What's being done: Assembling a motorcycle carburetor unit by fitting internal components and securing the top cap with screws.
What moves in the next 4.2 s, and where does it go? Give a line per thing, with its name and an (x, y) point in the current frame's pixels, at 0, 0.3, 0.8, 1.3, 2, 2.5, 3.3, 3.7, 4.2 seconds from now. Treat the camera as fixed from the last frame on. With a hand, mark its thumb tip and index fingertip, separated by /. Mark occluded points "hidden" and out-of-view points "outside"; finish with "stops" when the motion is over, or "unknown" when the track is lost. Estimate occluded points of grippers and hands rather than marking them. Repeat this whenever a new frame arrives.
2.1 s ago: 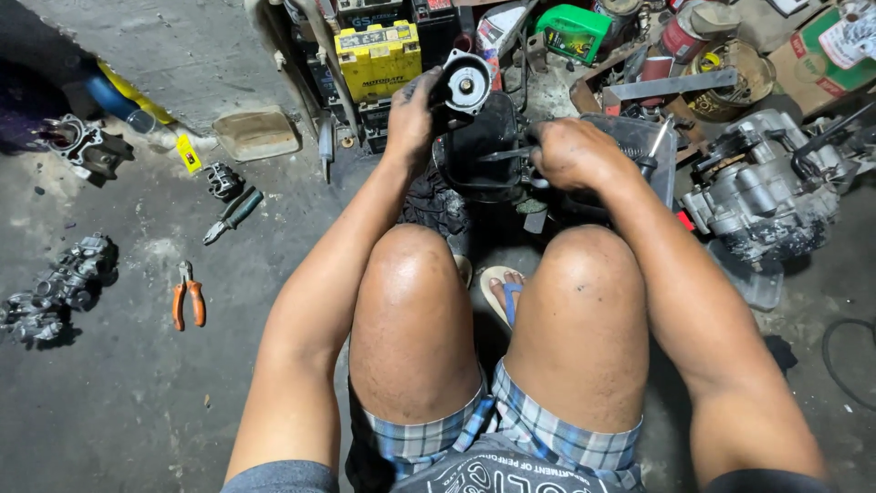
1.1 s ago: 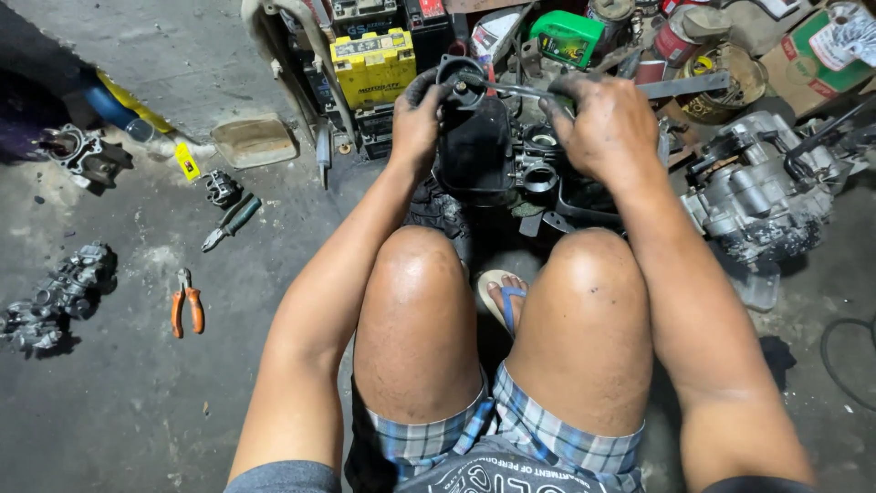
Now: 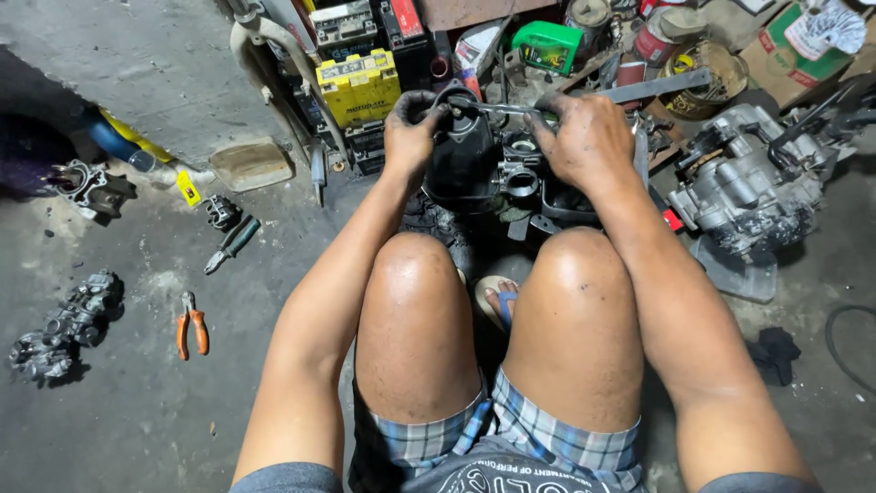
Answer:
round black carburetor top cap: (453, 108) (447, 103) (450, 106) (449, 100) (448, 106) (445, 104) (433, 92) (431, 102) (435, 96)
left hand: (441, 110)/(435, 100) (449, 108)/(439, 86) (460, 107)/(447, 82) (454, 102)/(437, 82) (451, 111)/(439, 95) (439, 97)/(432, 89) (422, 98)/(409, 83) (433, 99)/(437, 86) (405, 90)/(426, 88)
right hand: (532, 118)/(547, 107) (534, 127)/(541, 118) (537, 124)/(538, 115) (540, 125)/(542, 121) (540, 134)/(545, 129) (538, 133)/(547, 123) (543, 142)/(554, 129) (528, 166)/(534, 166) (512, 168)/(513, 167)

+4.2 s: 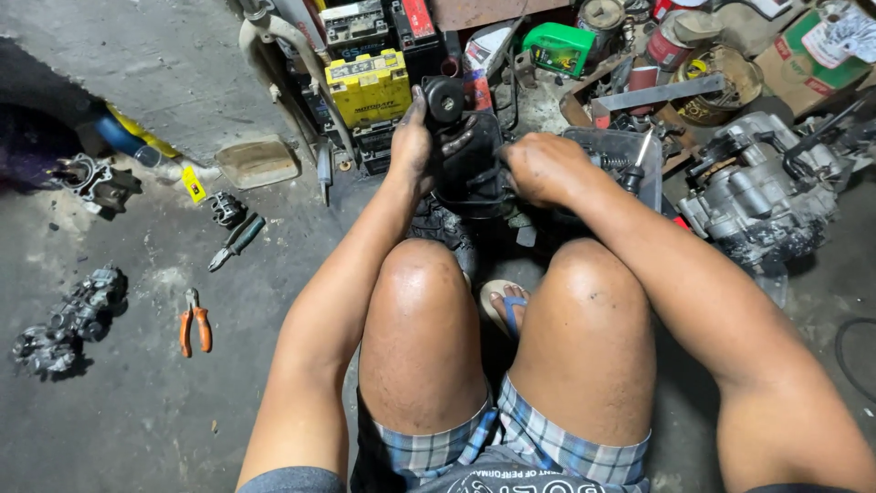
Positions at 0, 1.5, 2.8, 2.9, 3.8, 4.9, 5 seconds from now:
green-handled toothbrush: hidden (534, 117) (510, 105) (518, 94) (512, 90) (512, 101) (509, 97)
left hand: (415, 94)/(436, 92) (387, 91)/(446, 81) (435, 96)/(443, 82) (449, 107)/(432, 75) (449, 95)/(429, 63) (460, 108)/(442, 65) (461, 107)/(445, 63)
right hand: (521, 174)/(522, 173) (535, 120)/(545, 123) (537, 112)/(548, 117) (549, 104)/(556, 107) (547, 109)/(553, 117) stops

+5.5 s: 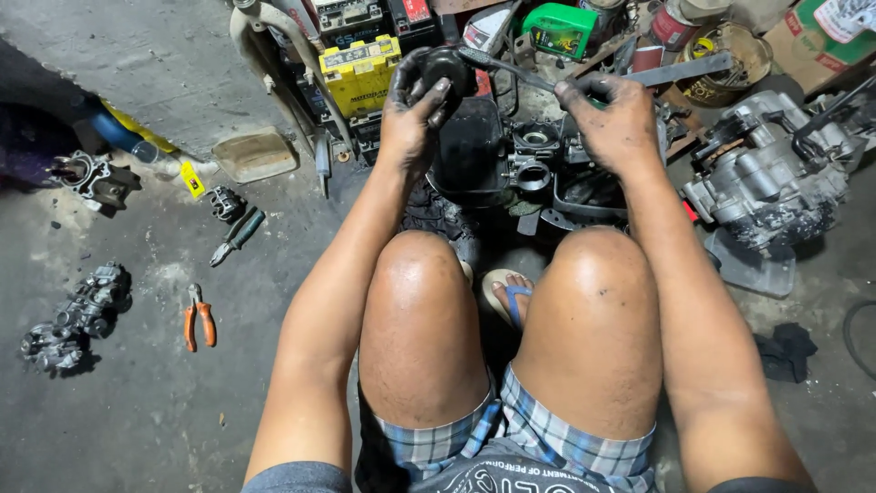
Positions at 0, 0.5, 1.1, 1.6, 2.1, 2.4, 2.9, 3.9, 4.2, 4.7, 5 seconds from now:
round black carburetor top cap: (443, 75) (473, 116) (473, 140) hidden hidden hidden hidden (462, 119) (451, 113) (440, 107) (446, 98)
green-handled toothbrush: (524, 75) (533, 82) (539, 86) (533, 94) (535, 95) (535, 97) (532, 100) (536, 117) (530, 129) (505, 154) (487, 175)
left hand: (446, 89)/(423, 51) (465, 131)/(462, 91) (464, 174)/(477, 120) (462, 148)/(478, 120) (478, 186)/(484, 133) (473, 151)/(475, 141) (466, 148)/(482, 131) (442, 97)/(458, 94) (450, 108)/(447, 90) (444, 106)/(437, 90) (445, 104)/(436, 86)
right hand: (564, 90)/(573, 91) (570, 90)/(584, 95) (574, 93)/(590, 96) (567, 101)/(576, 113) (567, 98)/(577, 113) (566, 100)/(577, 115) (565, 105)/(575, 119) (558, 119)/(573, 113) (543, 134)/(556, 122) (518, 171)/(503, 150) (506, 208)/(488, 181)

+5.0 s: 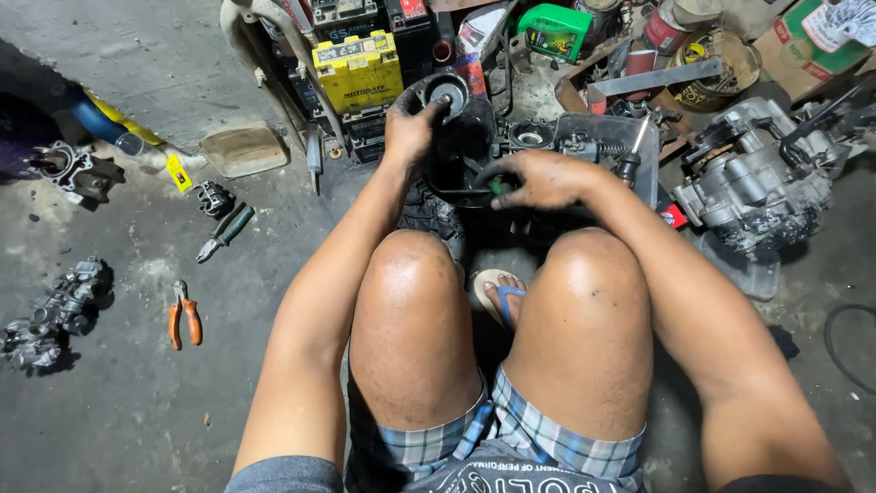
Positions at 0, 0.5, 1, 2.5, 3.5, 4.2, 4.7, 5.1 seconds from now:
round black carburetor top cap: (443, 97) (449, 102) (462, 105) hidden (681, 120) (614, 94) (583, 110) (583, 112)
green-handled toothbrush: (483, 175) (472, 190) (480, 198) stops
long metal coil spring: (610, 147) (610, 147) hidden hidden (637, 127) (580, 114) (559, 123) (559, 125)
left hand: (442, 103)/(433, 84) (445, 105)/(436, 90) (458, 106)/(452, 86) (525, 183)/(516, 124) (514, 184)/(512, 108) (510, 180)/(510, 100) (507, 182)/(504, 101) (507, 183)/(500, 100)
right hand: (502, 208)/(484, 181) (498, 228)/(470, 192) (613, 111)/(618, 108) (613, 152)/(617, 157) (660, 144)/(685, 134) (594, 127)/(600, 88) (579, 136)/(572, 98) (581, 137)/(572, 96)

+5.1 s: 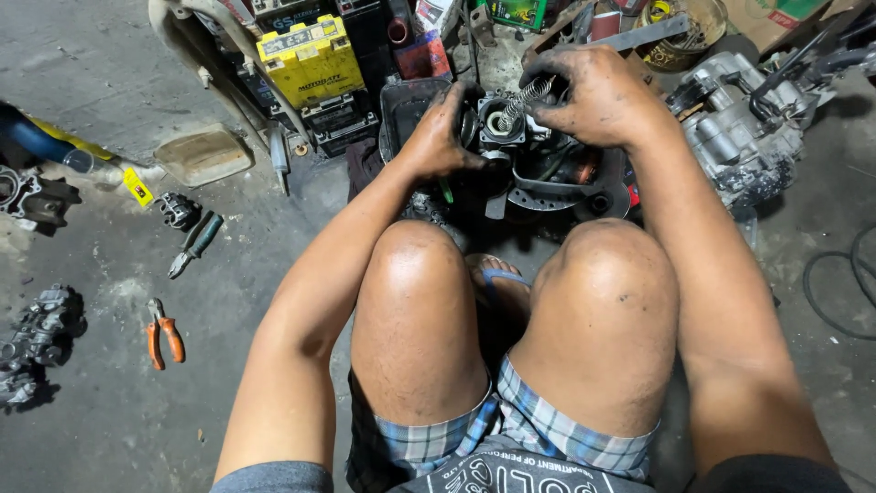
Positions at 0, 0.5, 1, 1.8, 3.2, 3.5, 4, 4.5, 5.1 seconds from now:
round black carburetor top cap: (546, 86) (551, 89) (530, 97) (524, 93) (489, 113) (493, 113) hidden hidden (506, 89)
long metal coil spring: (521, 103) (525, 101) (510, 113) (505, 111) hidden hidden hidden hidden hidden
left hand: (478, 166)/(462, 79) (477, 165)/(468, 81) (478, 167)/(463, 79) (478, 165)/(468, 81) (482, 165)/(469, 62) (481, 161)/(467, 59) (488, 165)/(472, 68) (486, 173)/(477, 75) (480, 163)/(465, 85)
right hand: (546, 113)/(534, 69) (549, 117)/(538, 71) (529, 125)/(525, 81) (516, 125)/(516, 84) (492, 156)/(470, 106) (502, 153)/(470, 120) (491, 131)/(467, 122) (498, 135)/(475, 134) (512, 127)/(507, 71)

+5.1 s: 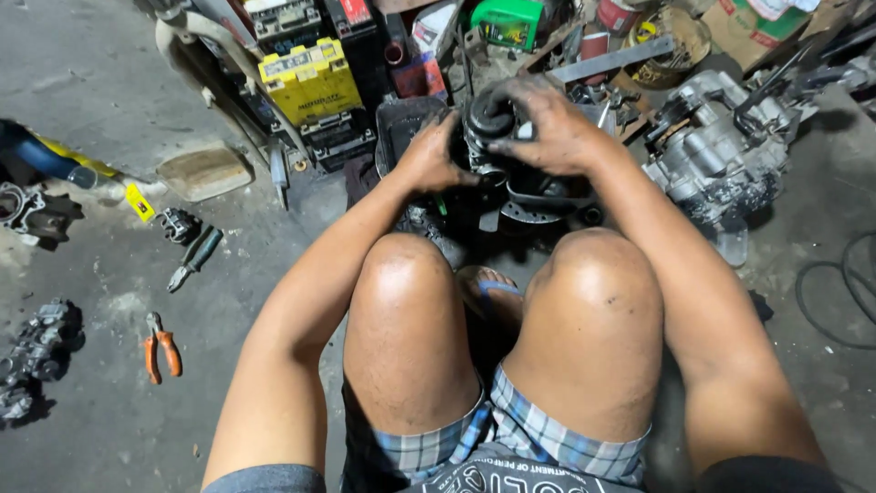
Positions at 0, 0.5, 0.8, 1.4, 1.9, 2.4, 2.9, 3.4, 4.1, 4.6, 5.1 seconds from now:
round black carburetor top cap: (493, 114) (507, 81) (491, 107) (490, 130) (489, 137) (489, 141) (492, 138) (493, 139) (494, 142) stops
left hand: (472, 182)/(456, 109) (469, 184)/(457, 110) (469, 183)/(457, 110) (469, 182)/(458, 109) (469, 183)/(462, 89) (468, 185)/(460, 89) (472, 183)/(460, 108) (472, 184)/(456, 121) (469, 185)/(443, 86) (470, 189)/(458, 118) (463, 191)/(461, 120)
right hand: (500, 148)/(494, 97) (514, 113)/(519, 79) (497, 142)/(502, 99) (508, 162)/(491, 100) (509, 169)/(487, 112) (511, 174)/(488, 105) (514, 172)/(486, 106) (512, 176)/(487, 106) (510, 179)/(487, 106) (508, 179)/(485, 110) (506, 181)/(483, 113)

